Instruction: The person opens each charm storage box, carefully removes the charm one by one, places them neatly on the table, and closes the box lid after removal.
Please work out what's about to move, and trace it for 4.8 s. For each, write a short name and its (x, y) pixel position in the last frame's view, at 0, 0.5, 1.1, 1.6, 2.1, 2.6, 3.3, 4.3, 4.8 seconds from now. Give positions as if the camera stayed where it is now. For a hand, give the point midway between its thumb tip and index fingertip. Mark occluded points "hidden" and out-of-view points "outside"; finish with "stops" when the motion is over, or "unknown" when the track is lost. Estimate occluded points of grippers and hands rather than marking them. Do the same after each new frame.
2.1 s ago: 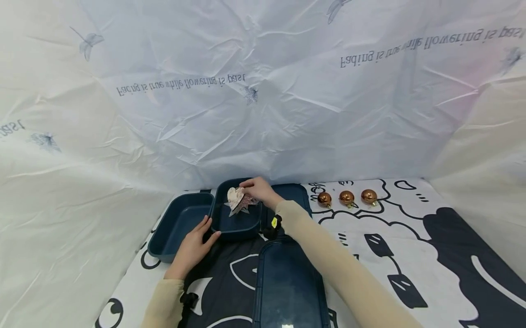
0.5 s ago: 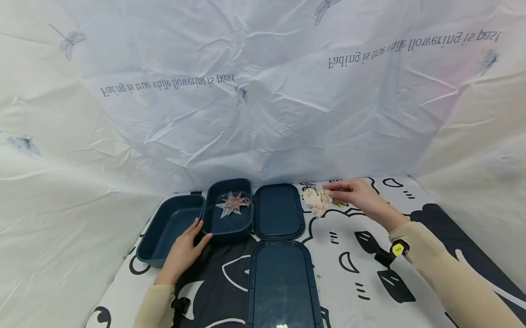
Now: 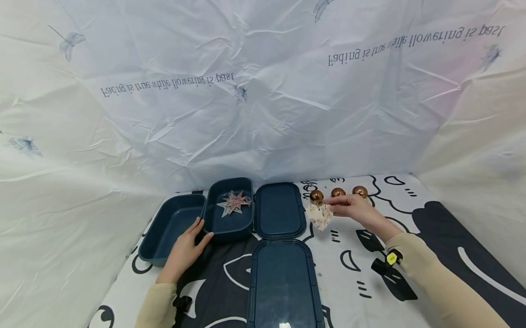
cream heart-shaped charm: (319, 215) (324, 226) (325, 230) stops
right hand: (331, 205) (333, 216) (334, 223) (333, 224) (334, 225) (334, 225) (333, 224) (294, 192) (262, 183)

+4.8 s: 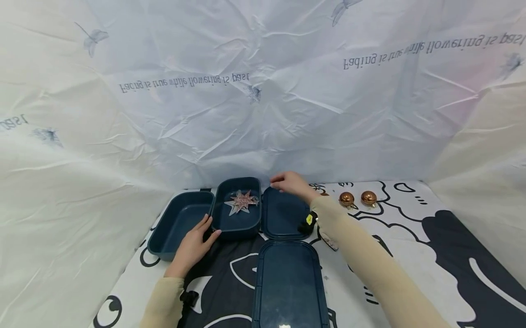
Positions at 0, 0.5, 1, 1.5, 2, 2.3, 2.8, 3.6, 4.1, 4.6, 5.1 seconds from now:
pink glitter star charm: (244, 200) (244, 200) (244, 200) (244, 200) (241, 198) (239, 199) (238, 200) (235, 190) (238, 180) (263, 173) (299, 169)
right hand: (272, 184) (249, 185) (244, 196) (240, 204) (237, 205) (242, 212) (241, 205) (244, 188) (249, 179) (276, 171) (316, 167)

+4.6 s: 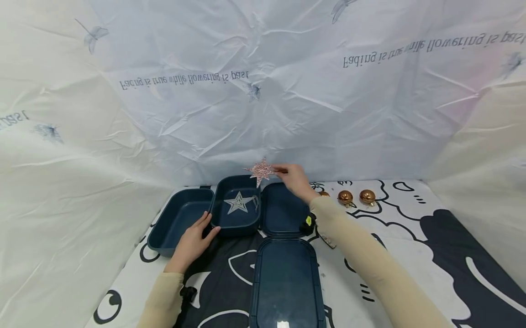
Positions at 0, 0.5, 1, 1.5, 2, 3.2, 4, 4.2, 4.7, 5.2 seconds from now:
pink glitter star charm: (261, 171) (298, 167) (340, 171) (360, 190) (366, 217) (370, 229) stops
right hand: (275, 170) (315, 166) (360, 172) (383, 190) (387, 215) (388, 230) (386, 231) (386, 230) (386, 220) (373, 203)

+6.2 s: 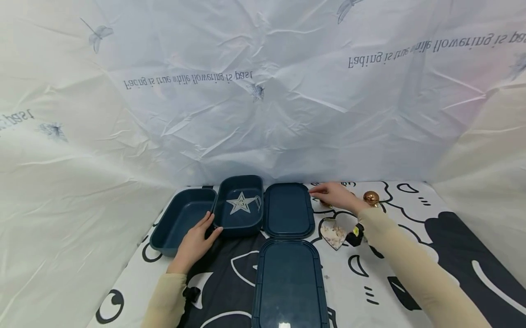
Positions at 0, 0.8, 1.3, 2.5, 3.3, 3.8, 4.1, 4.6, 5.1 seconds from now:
right hand: (312, 194) (279, 177) (259, 178) (251, 198) (252, 204) stops

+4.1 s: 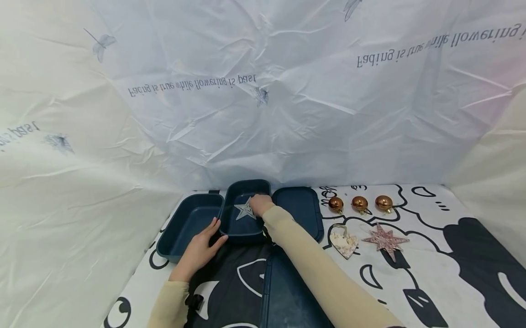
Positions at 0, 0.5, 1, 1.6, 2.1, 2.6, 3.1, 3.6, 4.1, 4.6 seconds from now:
white five-pointed star charm: (247, 210) (245, 211) (243, 213) (241, 209) (233, 195) (222, 186) (264, 171) (318, 160) (367, 165) (416, 183)
right hand: (254, 209) (255, 211) (255, 211) (253, 209) (247, 197) (236, 185) (278, 171) (335, 161) (390, 169) (438, 193)

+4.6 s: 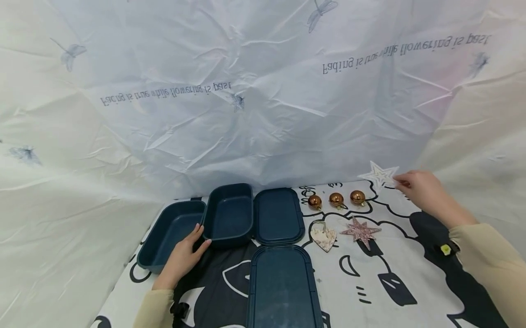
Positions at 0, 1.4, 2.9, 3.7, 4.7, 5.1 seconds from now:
white five-pointed star charm: (380, 175) (410, 229) (410, 228) hidden (411, 228) (411, 228)
right hand: (399, 183) (431, 240) (431, 239) (377, 214) (318, 261) (312, 268)

